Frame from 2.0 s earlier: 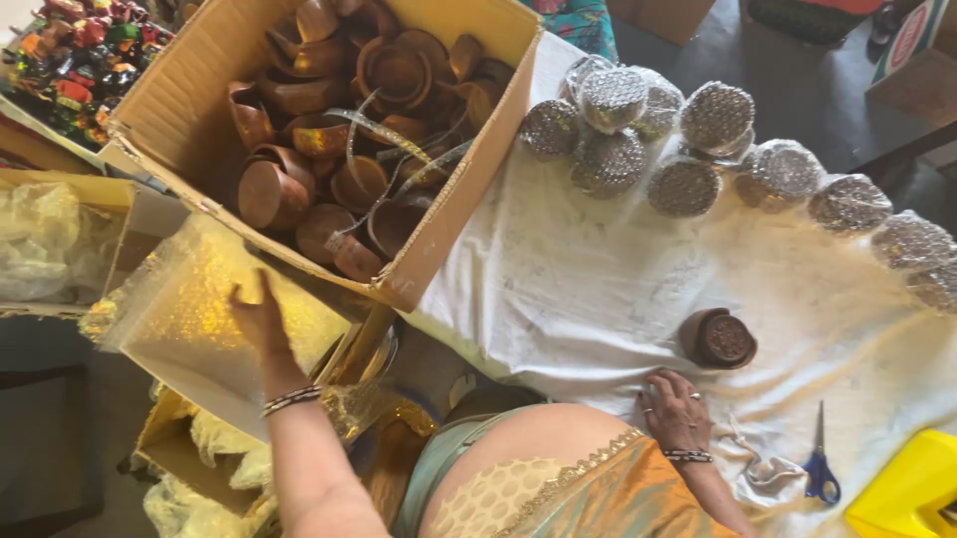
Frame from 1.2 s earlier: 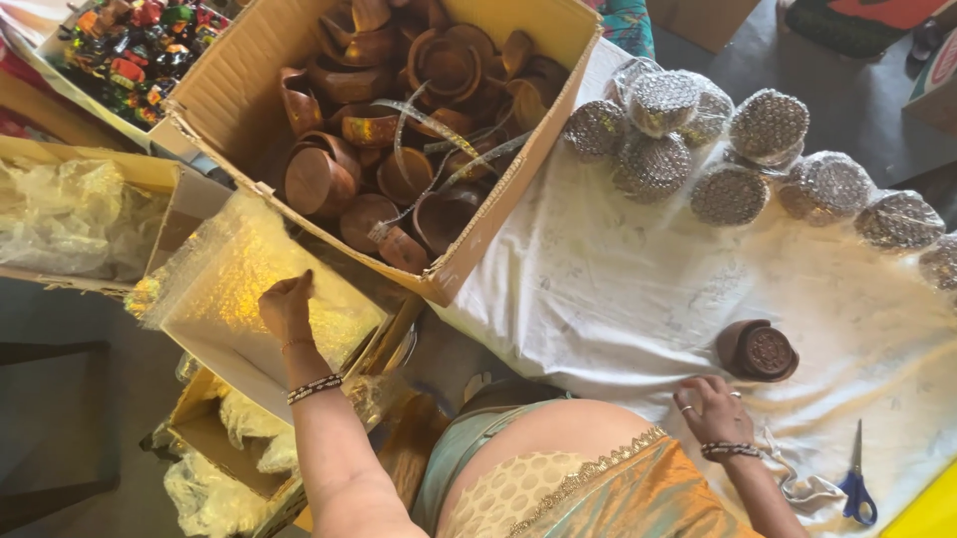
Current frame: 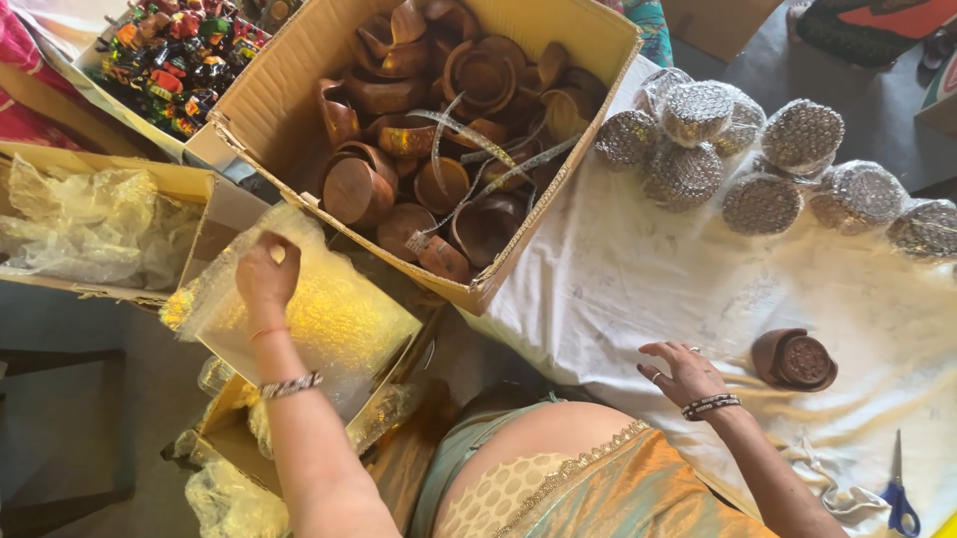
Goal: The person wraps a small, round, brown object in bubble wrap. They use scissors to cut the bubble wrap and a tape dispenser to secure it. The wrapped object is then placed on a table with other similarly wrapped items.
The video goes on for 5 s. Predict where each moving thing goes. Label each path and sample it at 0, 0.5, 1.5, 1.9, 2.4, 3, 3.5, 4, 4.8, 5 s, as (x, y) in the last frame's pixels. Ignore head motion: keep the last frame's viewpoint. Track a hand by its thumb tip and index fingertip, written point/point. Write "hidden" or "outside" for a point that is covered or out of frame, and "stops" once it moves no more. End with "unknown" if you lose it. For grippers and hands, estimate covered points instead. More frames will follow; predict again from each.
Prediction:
clear bubble wrap piece: (292, 306) (302, 341) (303, 334) (385, 358) (557, 336) (645, 349) (676, 370) (678, 468) (719, 348) (712, 349)
stack of bubble wrap sheets: (284, 311) (295, 343) (288, 332) (271, 319) (276, 321) (256, 331) (256, 331) (256, 331) hidden hidden
left hand: (284, 241)/(282, 239) (412, 305)/(406, 298) (403, 352)/(393, 327) (318, 345)/(327, 299) (325, 343)/(321, 304) (421, 235)/(430, 217) (774, 491)/(779, 475) outside (803, 436)/(816, 426) (777, 415)/(793, 404)
right hand: (639, 369)/(643, 352) (591, 369)/(587, 348) (446, 363)/(434, 331) (490, 377)/(472, 342) (695, 357)/(671, 335) (761, 421)/(784, 402) (754, 481)/(763, 476) (789, 492)/(791, 473) (792, 415)/(783, 407) (802, 413)/(790, 411)

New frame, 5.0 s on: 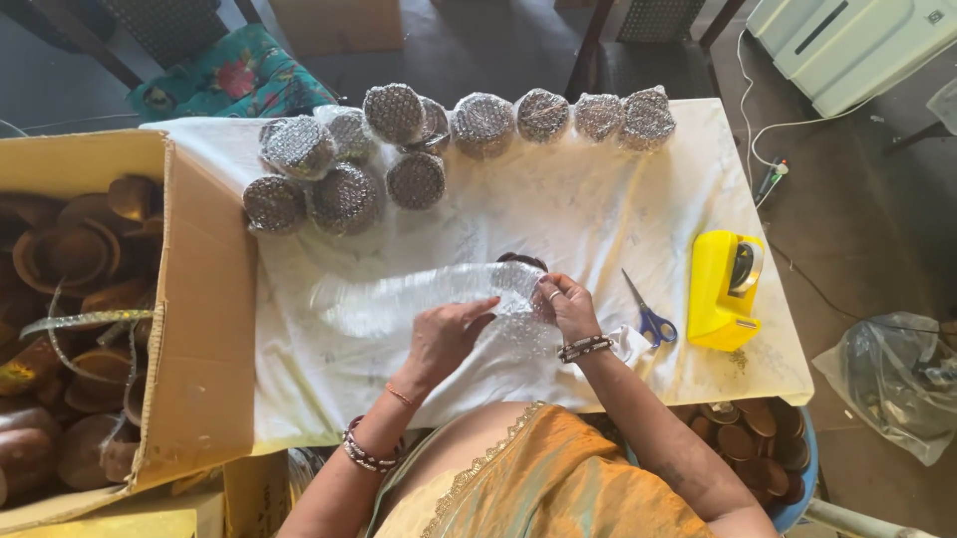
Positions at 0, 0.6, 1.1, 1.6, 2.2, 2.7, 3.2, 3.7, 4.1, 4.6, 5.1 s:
clear bubble wrap piece: (434, 300) (419, 302) (374, 305) (401, 323) (384, 347) (384, 344) (388, 355) (412, 375) (425, 359) (433, 356) (436, 353)
left hand: (493, 317)/(498, 300) (467, 290)/(463, 282) (487, 305)/(493, 298) (499, 318)/(503, 280) (483, 312)/(505, 287) (501, 321)/(506, 303) (498, 310)/(492, 301) (458, 303)/(450, 285) (470, 281)/(460, 240) (480, 282)/(462, 283) (471, 272)/(471, 280)
right hand: (544, 282)/(538, 287) (520, 287)/(514, 288) (505, 312)/(496, 305) (517, 295)/(504, 296) (507, 318)/(499, 292) (516, 301)/(500, 299) (523, 297)/(502, 298) (521, 328)/(501, 314) (519, 317)/(507, 305) (497, 315)/(521, 280) (519, 307)/(514, 303)

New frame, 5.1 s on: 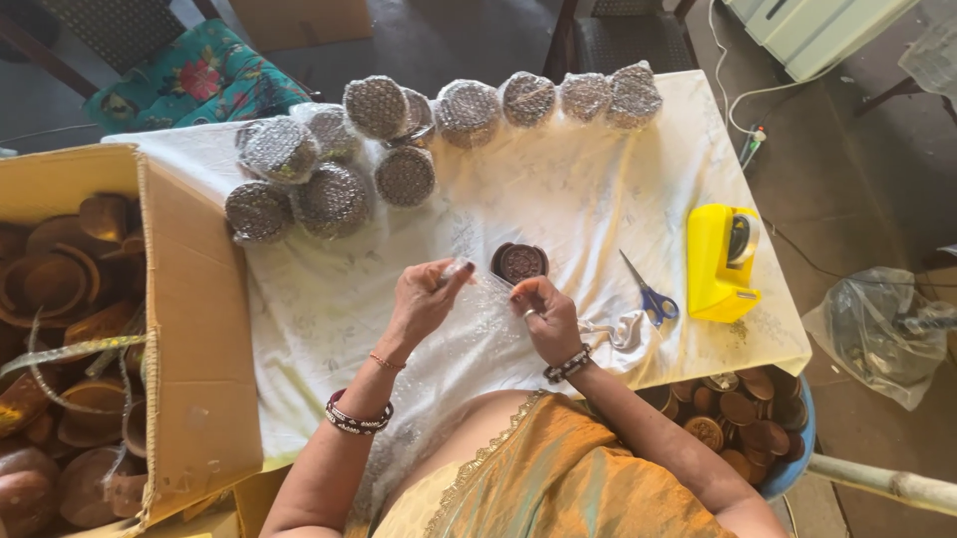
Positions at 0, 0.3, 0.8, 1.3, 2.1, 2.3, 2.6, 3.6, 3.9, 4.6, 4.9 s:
clear bubble wrap piece: (441, 356) (450, 365) (473, 313) (416, 252) (390, 271) (398, 297) (430, 286) (452, 349) (464, 352) (444, 348) (430, 341)
left hand: (470, 271)/(470, 279) (481, 303)/(476, 299) (480, 276)/(466, 237) (508, 326)/(508, 303) (508, 306)/(510, 306) (505, 312)/(506, 313) (513, 344)/(521, 348) (492, 288)/(478, 257) (487, 296)/(487, 290) (465, 279)/(466, 277) (451, 268)/(452, 268)
right hand: (521, 301)/(515, 297) (521, 302)/(520, 293) (511, 308)/(505, 306) (526, 279)/(525, 283) (519, 292)/(526, 287) (517, 293)/(523, 284) (527, 286)/(525, 278) (521, 312)/(517, 305) (571, 302)/(560, 291) (649, 320)/(663, 302) (661, 303)/(658, 294)

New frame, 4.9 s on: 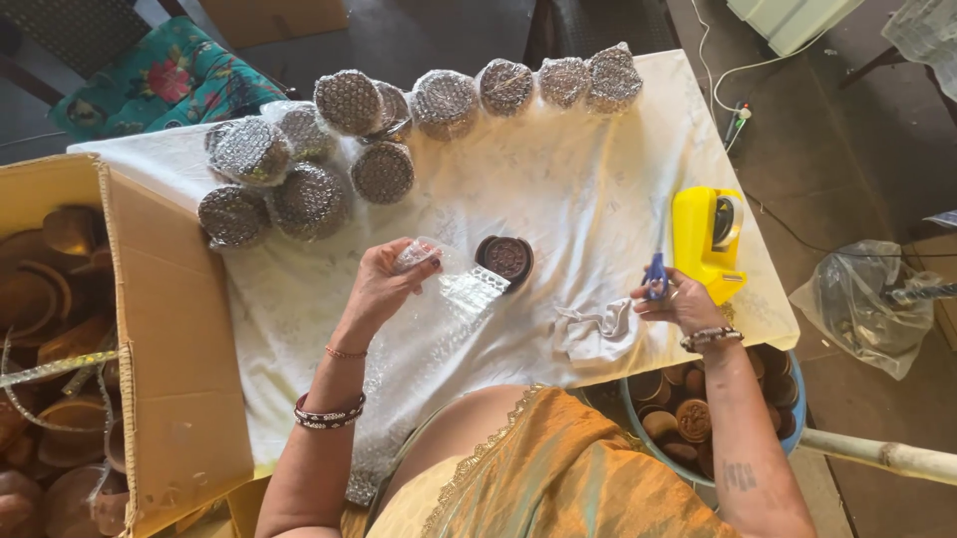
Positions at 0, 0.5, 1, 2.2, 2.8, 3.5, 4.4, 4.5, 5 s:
blue-handled scissors: (656, 273) (560, 324) (537, 334) (533, 335) (532, 334) (530, 332) (530, 336) (525, 331) (521, 327)
clear bubble wrap piece: (419, 336) (414, 335) (416, 336) (421, 343) (428, 352) (436, 357) (442, 365) (436, 365) (440, 374)
left hand: (437, 261)/(439, 261) (419, 249)/(423, 248) (428, 258)/(427, 256) (436, 264)/(441, 261) (462, 286)/(466, 278) (456, 278)/(458, 284) (468, 291)/(459, 292) (465, 291)/(463, 287) (477, 298)/(473, 308)
right hand: (652, 287)/(649, 278) (573, 346)/(545, 331) (559, 365)/(520, 344) (550, 361)/(527, 344) (544, 365)/(524, 344) (543, 360)/(521, 340) (541, 354)/(521, 331) (543, 353)/(522, 333) (533, 351)/(517, 338)

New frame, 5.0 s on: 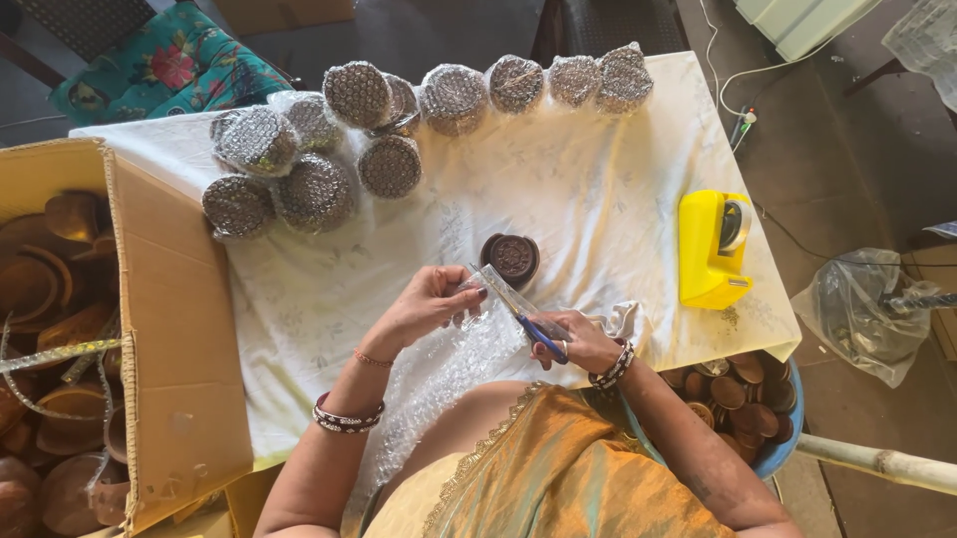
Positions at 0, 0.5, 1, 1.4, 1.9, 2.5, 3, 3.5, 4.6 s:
blue-handled scissors: (525, 321) (546, 310) (600, 287) (599, 288) (599, 288) (593, 277) (686, 290) (671, 292) (671, 292)
clear bubble wrap piece: (443, 366) (433, 361) (415, 332) (409, 343) (390, 353) (409, 331) (462, 331) (485, 336) (414, 286)
left hand: (482, 291)/(478, 302) (455, 289)/(459, 292) (430, 256)/(427, 263) (463, 274)/(473, 254) (496, 285)/(476, 274) (484, 296)/(484, 269) (532, 295)/(529, 271) (565, 340)/(572, 295) (468, 307)/(490, 263)
right hand: (536, 347)/(520, 333) (546, 331)/(535, 309) (608, 308)/(621, 292) (518, 284)/(498, 292) (500, 295)/(491, 296) (557, 312)/(555, 285) (629, 293)/(636, 280) (570, 307)/(555, 311) (506, 286)/(494, 283)

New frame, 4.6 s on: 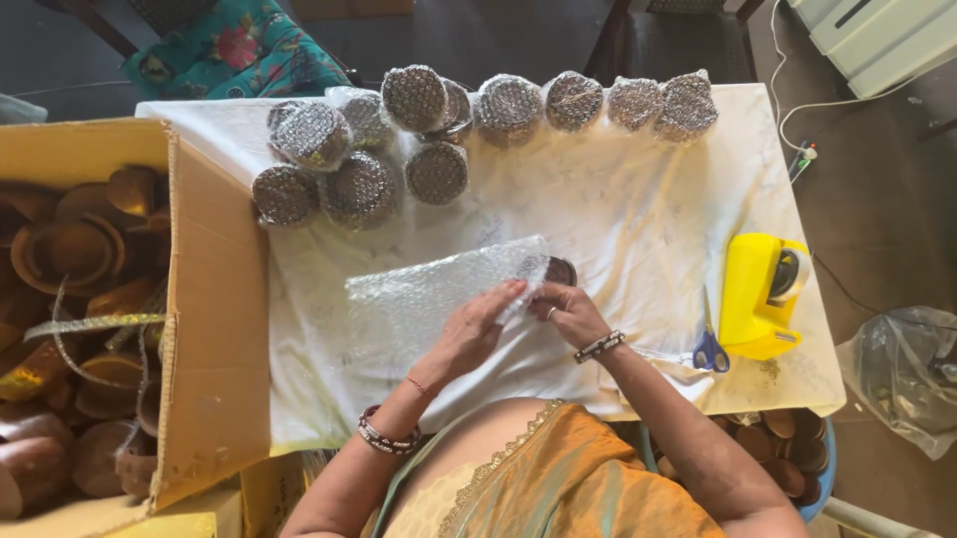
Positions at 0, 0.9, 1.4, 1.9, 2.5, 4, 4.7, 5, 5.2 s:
round brown wooden coaster set: (553, 276) (542, 277) (540, 279) (534, 273) (603, 290) (609, 292) (583, 293) (576, 292) (575, 290)
clear bubble wrap piece: (446, 294) (438, 287) (425, 297) (421, 288) (483, 292) (486, 276) (480, 286) stops
left hand: (498, 324)/(526, 284) (494, 345)/(485, 346) (492, 353)/(498, 310) (481, 352)/(496, 312) (534, 306)/(548, 285) (517, 316)/(518, 275) (510, 314)/(546, 278) (509, 322)/(540, 280) (512, 320)/(539, 278)
right hand: (536, 306)/(525, 301) (539, 257)/(548, 229) (531, 307)/(548, 253) (511, 297)/(519, 245) (574, 303)/(602, 261) (546, 295)/(564, 264) (602, 298)/(613, 298) (598, 289)/(603, 296) (592, 289)/(594, 293)

